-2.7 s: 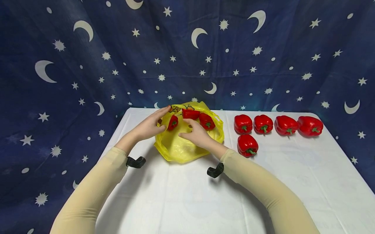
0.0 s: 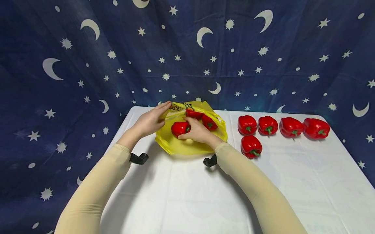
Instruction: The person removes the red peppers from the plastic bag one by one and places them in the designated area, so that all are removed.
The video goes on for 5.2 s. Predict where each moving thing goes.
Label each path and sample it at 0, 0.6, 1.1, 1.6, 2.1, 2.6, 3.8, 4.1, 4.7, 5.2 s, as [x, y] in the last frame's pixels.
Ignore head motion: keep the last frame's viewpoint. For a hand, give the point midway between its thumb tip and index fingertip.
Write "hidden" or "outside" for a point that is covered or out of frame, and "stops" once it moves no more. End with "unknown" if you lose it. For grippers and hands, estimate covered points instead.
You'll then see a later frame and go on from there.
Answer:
red bell pepper: [180, 129] [180, 129] [181, 130] [182, 132] [182, 132] [181, 132] [185, 137] [193, 134] [231, 124] [264, 127]
right hand: [182, 128] [180, 128] [181, 130] [182, 127] [182, 129] [182, 130] [187, 135] [196, 132] [236, 122] [269, 125]

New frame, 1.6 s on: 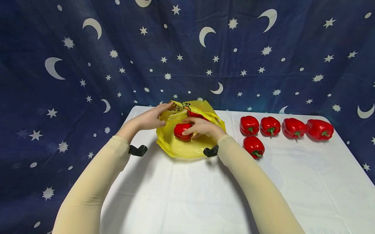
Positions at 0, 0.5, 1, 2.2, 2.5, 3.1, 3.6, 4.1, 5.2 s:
red bell pepper: [183, 132] [184, 132] [183, 132] [187, 137] [195, 134] [234, 125] [266, 128] [276, 137] [282, 146]
right hand: [183, 128] [184, 129] [184, 130] [188, 135] [198, 132] [238, 122] [272, 126] [284, 135] [288, 144]

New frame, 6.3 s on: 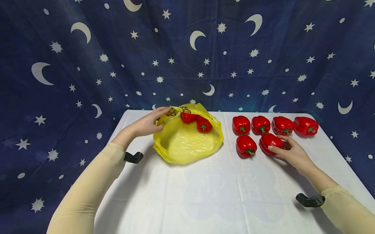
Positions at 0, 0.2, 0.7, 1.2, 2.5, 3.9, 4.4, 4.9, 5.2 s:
red bell pepper: [204, 125] [204, 125] [204, 125] [204, 125] [204, 124] [195, 128] [195, 132] stops
left hand: [168, 117] [168, 117] [170, 117] [172, 117] [183, 112] stops
right hand: [278, 142] [279, 142] [289, 138] [277, 125] [209, 124] [195, 126] [195, 129] stops

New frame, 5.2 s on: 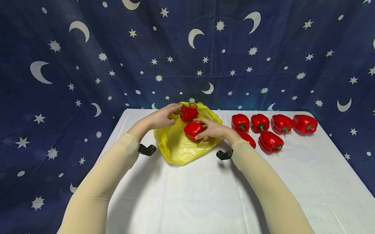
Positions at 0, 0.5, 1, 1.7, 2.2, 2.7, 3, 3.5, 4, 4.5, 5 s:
red bell pepper: [194, 131] [194, 132] [194, 131] [193, 131] [192, 131] [197, 127] [209, 121] [241, 117] [270, 120] [295, 129] [302, 139]
right hand: [196, 129] [195, 130] [195, 130] [193, 130] [193, 128] [199, 125] [212, 120] [246, 114] [275, 117] [301, 126] [308, 136]

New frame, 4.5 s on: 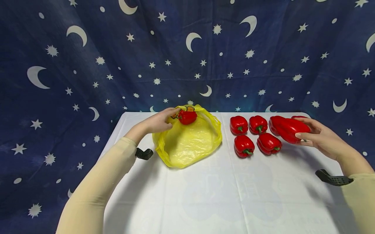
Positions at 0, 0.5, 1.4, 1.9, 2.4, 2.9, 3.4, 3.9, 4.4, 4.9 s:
red bell pepper: [293, 131] [299, 140] [300, 144] [298, 144] [298, 145] stops
left hand: [178, 117] [177, 117] [177, 117] [177, 118] [177, 117] [177, 118] [178, 117] [179, 115] [179, 112] [176, 108]
right hand: [299, 127] [306, 137] [305, 141] [305, 140] [305, 141] [306, 142] [305, 141] [317, 127] [280, 124] [229, 139]

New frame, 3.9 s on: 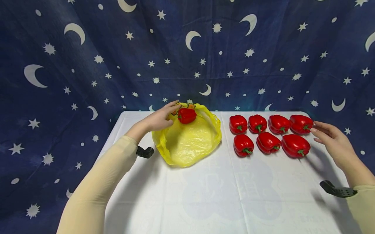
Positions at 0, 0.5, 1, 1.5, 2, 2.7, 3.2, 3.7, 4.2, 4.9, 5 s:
red bell pepper: [187, 116] [187, 116] [187, 116] [187, 116] [186, 117] [183, 117] [184, 124] [186, 126] stops
left hand: [179, 114] [179, 111] [175, 108] [173, 103] [175, 103] [175, 103] [174, 104] stops
right hand: [317, 126] [280, 123] [229, 138] [199, 136] [188, 118] [184, 115] [187, 122] [183, 124] [185, 126] [187, 127] [187, 128]

